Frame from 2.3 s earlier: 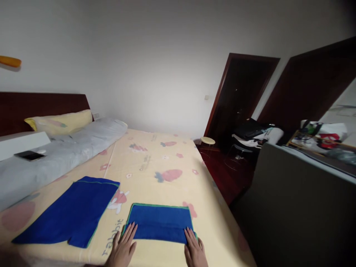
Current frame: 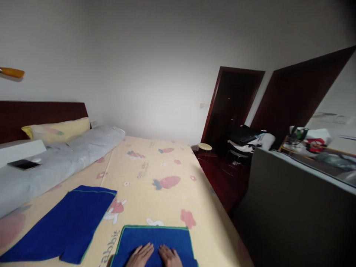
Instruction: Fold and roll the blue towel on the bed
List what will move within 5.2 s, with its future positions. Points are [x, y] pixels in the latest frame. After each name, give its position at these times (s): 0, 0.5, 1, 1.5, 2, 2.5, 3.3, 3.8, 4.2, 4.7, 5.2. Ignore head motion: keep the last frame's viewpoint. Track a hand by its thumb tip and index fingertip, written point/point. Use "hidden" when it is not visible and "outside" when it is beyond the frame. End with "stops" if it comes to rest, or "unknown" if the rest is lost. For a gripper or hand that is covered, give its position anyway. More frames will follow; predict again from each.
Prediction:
blue towel with green trim: [155, 246] [155, 246] [156, 245] [156, 239] [156, 239] [156, 239] [155, 236] [154, 243] [154, 239] stops
left hand: outside/[156, 247] [139, 266]/[153, 248] [114, 260]/[122, 250] [141, 252]/[153, 233] [129, 251]/[133, 229] [139, 252]/[143, 231] [113, 248]/[126, 236] [118, 239]/[121, 235] [143, 253]/[154, 231] [128, 249]/[133, 230] [129, 251]/[136, 228]
right hand: [162, 261]/[157, 249] [169, 263]/[162, 250] unknown

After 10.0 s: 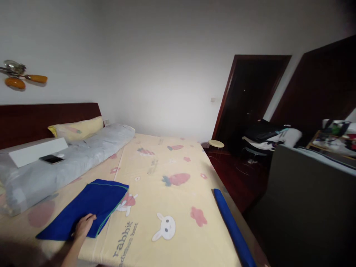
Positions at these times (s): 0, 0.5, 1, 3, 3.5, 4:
blue towel with green trim: [91, 208] [93, 203] [151, 236] [179, 236] [172, 222] [170, 237]
left hand: [94, 215]/[94, 219] [97, 197]/[96, 199] unknown

